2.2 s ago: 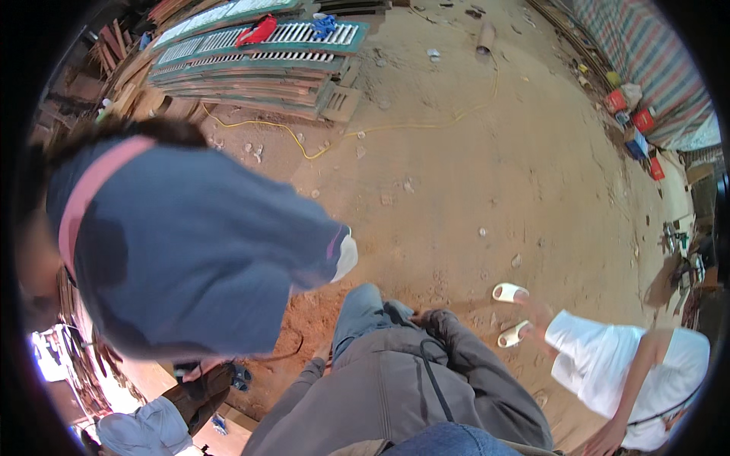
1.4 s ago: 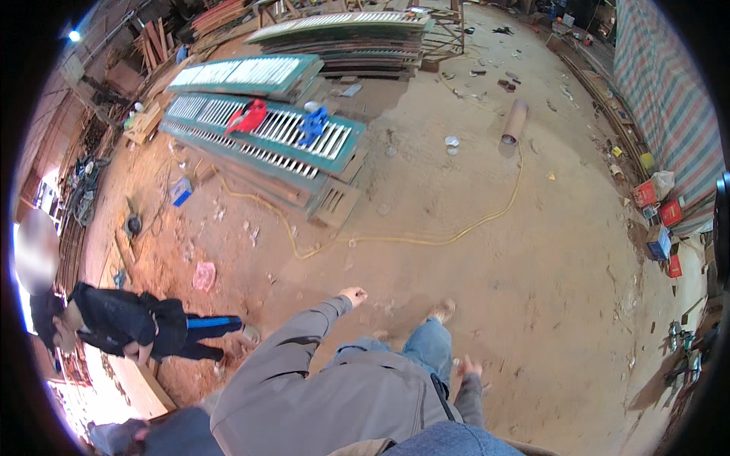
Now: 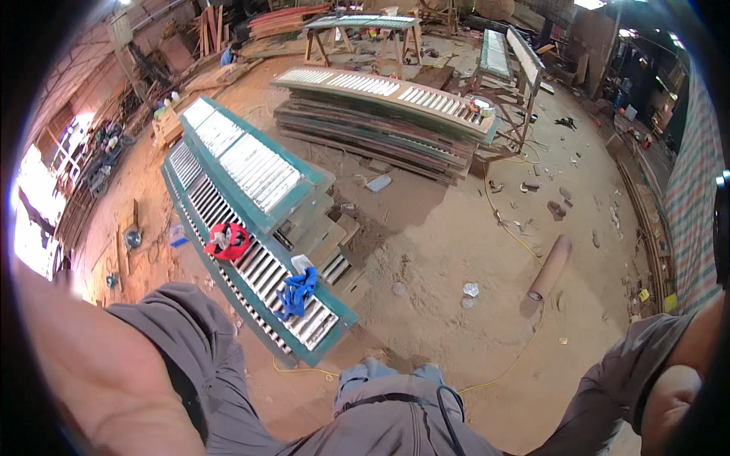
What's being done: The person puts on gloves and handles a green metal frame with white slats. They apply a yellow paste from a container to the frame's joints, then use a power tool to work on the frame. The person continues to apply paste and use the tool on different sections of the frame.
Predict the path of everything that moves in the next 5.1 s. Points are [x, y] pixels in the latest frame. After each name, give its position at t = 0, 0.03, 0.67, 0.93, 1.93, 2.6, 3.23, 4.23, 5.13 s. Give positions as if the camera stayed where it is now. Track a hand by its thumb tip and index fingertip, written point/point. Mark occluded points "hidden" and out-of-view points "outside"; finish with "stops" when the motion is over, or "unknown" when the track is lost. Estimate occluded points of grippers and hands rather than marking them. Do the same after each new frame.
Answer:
blue and white work glove: [300, 285] [300, 285] [300, 285] [309, 274] [551, 207] [580, 140] [581, 113] [575, 80] [552, 55]
blue and white work glove: [292, 300] [292, 300] [292, 300] [304, 286] [544, 203] [562, 139] [576, 118] [578, 82] [558, 58]
left hand: outside outside [259, 264]/[248, 259] [310, 285]/[291, 276] [539, 202]/[541, 191] [578, 136]/[574, 141] [581, 117]/[578, 119] [581, 80]/[581, 82] [558, 58]/[557, 57]
right hand: [604, 284]/[642, 240] [602, 274]/[639, 228] [465, 288]/[469, 228] [467, 358]/[474, 332] [564, 207]/[554, 212] [584, 141]/[586, 143] [585, 117]/[585, 115] [572, 85]/[569, 86] [548, 54]/[542, 56]

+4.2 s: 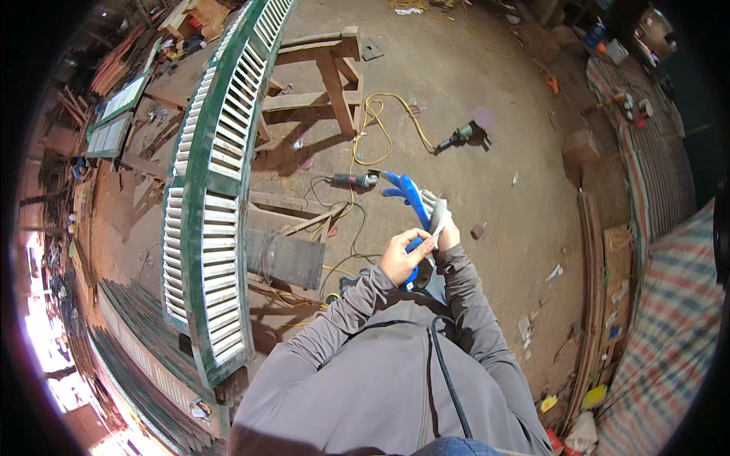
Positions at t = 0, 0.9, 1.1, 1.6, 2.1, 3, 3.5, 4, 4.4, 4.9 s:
blue and white work glove: [422, 205] [357, 67] [343, 57] [331, 14] hidden hidden hidden hidden hidden hidden
blue and white work glove: [413, 256] [370, 91] [365, 78] [321, 37] [356, 40] [316, 37] [328, 63] [328, 70] [347, 64] [339, 76]
left hand: [432, 241]/[431, 244] [370, 74]/[363, 73] [362, 60]/[358, 60] [346, 27]/[341, 18] [358, 34]/[350, 33] [308, 49]/[308, 57] [351, 72]/[343, 77] [318, 71]/[319, 67] [356, 74]/[350, 75] [338, 73]/[341, 63]
right hand: [414, 208]/[406, 204] [349, 48]/[333, 64] [339, 39]/[321, 45] [317, 9]/[308, 13] outside [321, 26]/[308, 29] [338, 39]/[332, 38] [356, 68]/[351, 67] [338, 41]/[336, 46] [330, 70]/[325, 69]

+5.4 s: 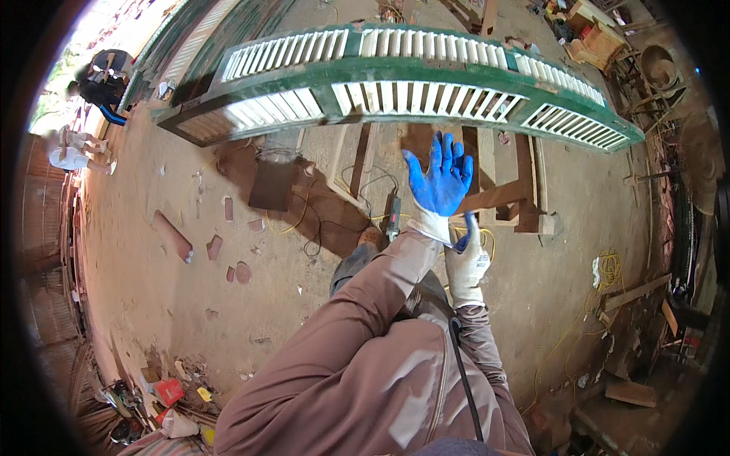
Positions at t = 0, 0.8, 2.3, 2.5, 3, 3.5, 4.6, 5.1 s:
green louvered shutter with white slats: [424, 98] [424, 98] [432, 177] [428, 175] [430, 167] [441, 161] [389, 187] [413, 174]
left hand: [405, 155]/[440, 133] [304, 121]/[326, 130] [324, 205]/[290, 191] [319, 191]/[308, 205] [332, 189]/[334, 199] [343, 190]/[352, 192] [317, 187]/[336, 186] [341, 158]/[338, 137]
right hand: [445, 241]/[458, 217] [443, 204]/[436, 207] [486, 185]/[465, 186] [474, 186]/[477, 200] [435, 118]/[449, 120] [461, 118]/[476, 107] [454, 167]/[477, 147] [457, 173]/[474, 133]

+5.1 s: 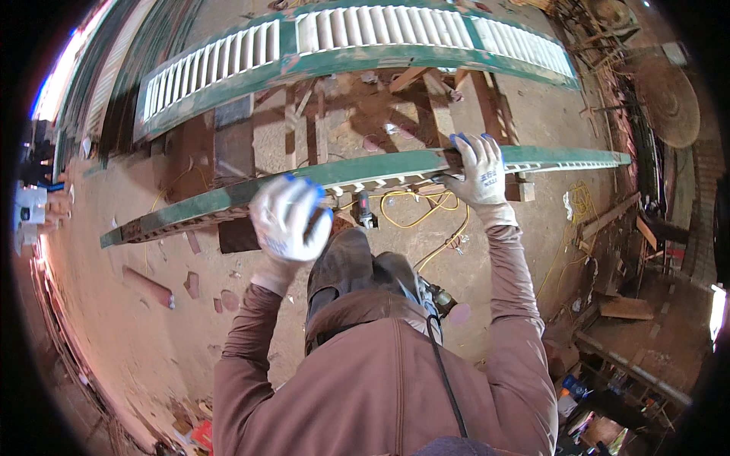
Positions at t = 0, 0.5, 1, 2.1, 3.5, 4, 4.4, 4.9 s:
green louvered shutter with white slats: [382, 171] [423, 164] [426, 162] [403, 199] [422, 204] [454, 164] [461, 163] [423, 161]
left hand: [323, 208]/[313, 186] [293, 167]/[287, 157] [413, 169]/[410, 132] [371, 229]/[378, 194] [404, 235]/[409, 198] [409, 176]/[407, 143] [399, 167]/[400, 135] [389, 148]/[390, 119]
right hand: [442, 177]/[456, 135] [472, 278]/[496, 266] [454, 285]/[474, 271] [501, 201]/[500, 173] [496, 207]/[492, 187] [476, 176]/[496, 149] [401, 319]/[415, 319] [421, 298]/[424, 298]

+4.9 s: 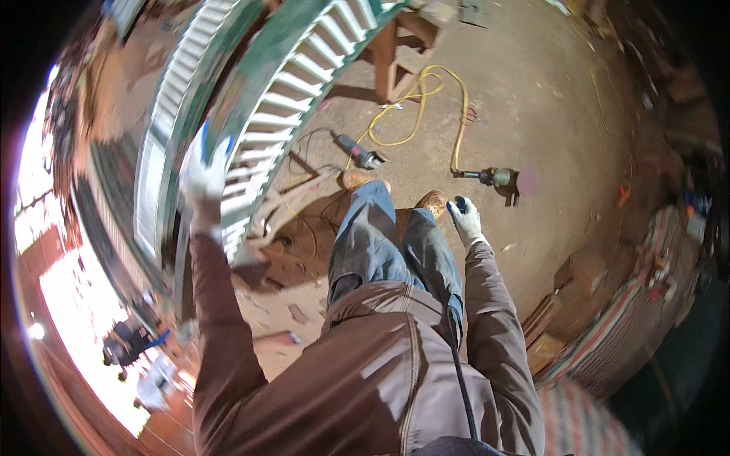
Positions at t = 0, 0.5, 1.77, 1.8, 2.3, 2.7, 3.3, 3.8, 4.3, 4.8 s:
green louvered shutter with white slats: [262, 114] [315, 85] [264, 133] [263, 132] [272, 137] [297, 110] stops
round tin of yellow paste: [150, 299] [150, 299] [150, 299] [150, 299] [150, 299] [150, 299] [153, 294] [151, 296] [165, 353] [277, 379]
white glue bottle with red nozzle: hidden hidden [149, 303] [149, 303] [149, 303] [149, 303] [151, 295] [147, 295] [156, 345] [276, 379]
left hand: [221, 144]/[204, 127] [250, 122]/[229, 105] [365, 346]/[353, 352] [368, 348]/[357, 353] [292, 359]/[282, 359] [269, 346]/[263, 344] [161, 295]/[168, 291] [156, 301]/[156, 297] [160, 351]/[154, 337] [277, 343]/[261, 320]
right hand: [448, 204]/[456, 200] [461, 204]/[467, 199] [190, 260]/[158, 247] [188, 264]/[157, 250] [170, 309]/[152, 299] [154, 308]/[140, 297] [211, 372]/[215, 371] [285, 418]/[299, 421] [316, 400]/[324, 400] [301, 341]/[323, 335]

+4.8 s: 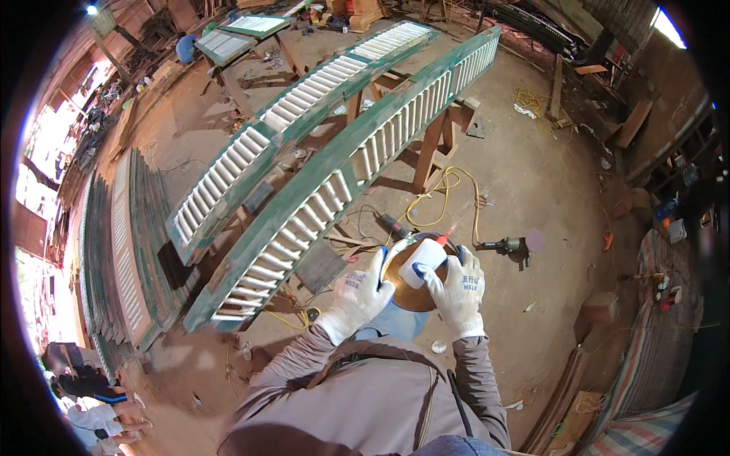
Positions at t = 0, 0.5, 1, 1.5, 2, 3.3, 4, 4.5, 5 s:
round tin of yellow paste: [417, 274] [458, 159] [464, 104] [454, 105] [444, 109] [449, 111] [423, 93] [404, 111] [395, 120]
white glue bottle with red nozzle: [423, 261] [505, 133] [482, 89] [468, 82] [463, 85] [474, 87] [445, 67] [419, 73] [412, 78]
left hand: [387, 282]/[377, 249] [429, 194]/[418, 169] [445, 142]/[427, 124] [449, 138]/[439, 128] [433, 139]/[425, 114] [379, 109]/[379, 107] [398, 109]/[373, 95] [387, 154]/[377, 146] [383, 164]/[370, 159]
right hand: [420, 273]/[446, 260] [500, 167]/[516, 149] [473, 121]/[474, 109] [464, 113]/[463, 102] [461, 118]/[463, 105] [474, 121]/[479, 109] [447, 108]/[448, 95] [427, 110]/[426, 88] [430, 106]/[416, 83]

